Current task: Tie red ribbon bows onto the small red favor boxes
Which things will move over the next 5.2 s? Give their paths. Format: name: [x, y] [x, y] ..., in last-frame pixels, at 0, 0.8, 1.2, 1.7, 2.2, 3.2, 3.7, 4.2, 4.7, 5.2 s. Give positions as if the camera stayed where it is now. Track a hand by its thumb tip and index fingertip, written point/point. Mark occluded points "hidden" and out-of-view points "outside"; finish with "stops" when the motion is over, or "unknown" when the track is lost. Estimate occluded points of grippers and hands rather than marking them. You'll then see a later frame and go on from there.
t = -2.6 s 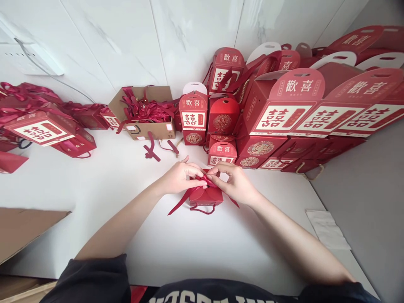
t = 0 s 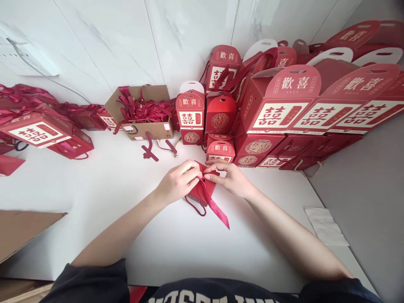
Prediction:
left hand: [197, 175]/[201, 179] [197, 178]/[194, 176] [192, 181]/[186, 184] [187, 177]/[187, 170] [192, 184]/[187, 182] [194, 197]/[182, 191] [199, 186]/[178, 188] [202, 184]/[176, 184] [198, 193]/[178, 186] [191, 184]/[188, 168]
right hand: [205, 177]/[204, 174] [206, 180]/[205, 180] [210, 177]/[213, 181] [216, 170]/[214, 168] [211, 178]/[212, 181] [214, 177]/[222, 185] [215, 173]/[221, 181] [219, 184]/[228, 192] [235, 193]/[237, 198] [212, 183]/[215, 184]

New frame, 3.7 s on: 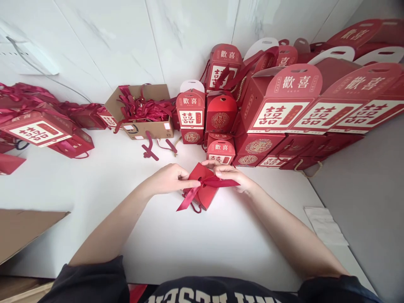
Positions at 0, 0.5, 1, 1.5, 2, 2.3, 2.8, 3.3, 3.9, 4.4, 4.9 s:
left hand: [200, 186]/[178, 187] [202, 183]/[176, 183] [198, 192]/[179, 185] [191, 183]/[189, 167] [191, 184]/[184, 197] [190, 186]/[181, 197] [183, 195]/[184, 192] [185, 181]/[194, 183] [191, 178]/[188, 182] [195, 173]/[178, 177] [195, 172]/[178, 177]
right hand: [215, 172]/[221, 180] [219, 183]/[228, 192] [235, 192]/[237, 197] [212, 182]/[215, 183] [210, 176]/[214, 185] [211, 176]/[221, 185] [211, 174]/[217, 181] [222, 168]/[223, 172] [218, 190]/[226, 190] [217, 192]/[225, 191] [218, 193]/[226, 194]

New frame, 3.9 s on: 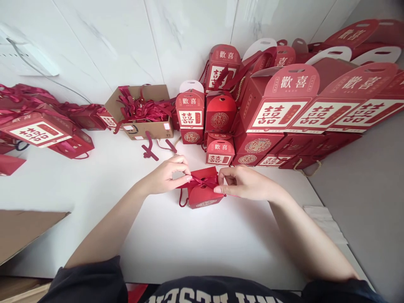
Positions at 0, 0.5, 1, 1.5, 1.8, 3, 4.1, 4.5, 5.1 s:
left hand: [191, 178]/[188, 182] [195, 172]/[177, 177] [195, 172]/[178, 177] [195, 172]/[177, 176] [197, 177]/[179, 179] [198, 180]/[179, 179] [201, 200]/[183, 186] [201, 199]/[181, 185] [198, 198]/[181, 185]
right hand: [217, 189]/[226, 190] [216, 191]/[225, 190] [217, 192]/[226, 194] [222, 184]/[234, 195] [224, 185]/[235, 195] [218, 188]/[231, 199] [215, 187]/[223, 192] [217, 187]/[225, 191] [218, 185]/[225, 189]

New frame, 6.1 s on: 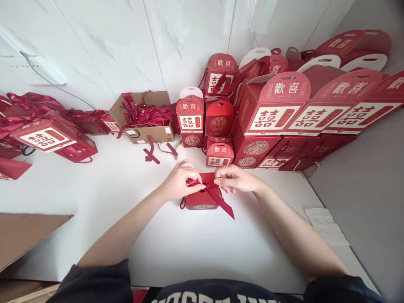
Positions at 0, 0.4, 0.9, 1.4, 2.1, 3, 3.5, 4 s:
small red favor box: [202, 192] [202, 191] [202, 193] [198, 191] [193, 186] [195, 191] stops
red satin ribbon: [206, 186] [202, 183] [198, 184] [191, 181] [195, 182] [199, 185] [195, 188] [195, 188]
left hand: [204, 186]/[197, 187] [195, 180]/[188, 187] [195, 177]/[181, 184] [191, 172]/[179, 181] [198, 180]/[179, 176] [197, 185]/[181, 180] [193, 204]/[183, 183] [193, 205]/[184, 184]
right hand: [215, 183]/[223, 188] [210, 177]/[207, 173] [200, 185]/[202, 187] [199, 192]/[197, 187] [191, 214]/[181, 207] [210, 190]/[214, 206] [205, 211]/[210, 216] [230, 219]/[233, 222]

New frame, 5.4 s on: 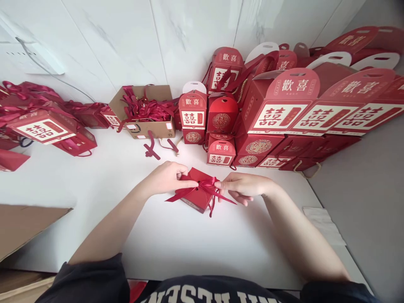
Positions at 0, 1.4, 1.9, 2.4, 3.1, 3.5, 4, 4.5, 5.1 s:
left hand: [197, 185]/[178, 182] [194, 189]/[191, 177] [192, 196]/[185, 188] [192, 180]/[177, 183] [193, 178]/[182, 183] [194, 191]/[189, 183] [192, 188]/[190, 173] [186, 194]/[176, 200] [187, 176]/[187, 168]
right hand: [216, 185]/[222, 202] [223, 176]/[223, 180] [213, 184]/[219, 191] [215, 181]/[223, 189] [220, 187]/[228, 197] [225, 192]/[237, 197] [231, 169]/[229, 171] [199, 183]/[201, 182] [212, 165]/[215, 172]

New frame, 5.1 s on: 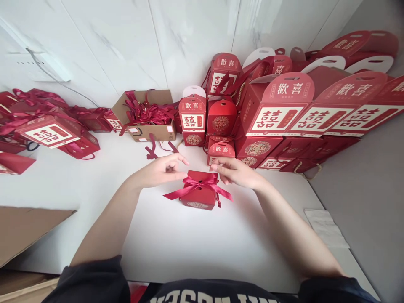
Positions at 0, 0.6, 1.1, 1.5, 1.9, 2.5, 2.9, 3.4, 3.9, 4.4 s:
left hand: [187, 178]/[187, 169] [192, 195]/[183, 183] [192, 195]/[182, 183] [194, 185]/[186, 185] [204, 183]/[201, 180] [199, 187]/[200, 183] [188, 185]/[190, 183] [193, 190]/[191, 189] [198, 183]/[185, 183] [196, 194]/[188, 186]
right hand: [211, 167]/[215, 174] [210, 184]/[218, 188] [210, 181]/[219, 187] [213, 176]/[218, 181] [210, 182]/[218, 186] [213, 171]/[207, 167] [217, 180]/[218, 185] [205, 195]/[206, 196] [201, 209]/[189, 213] [230, 205]/[227, 213]

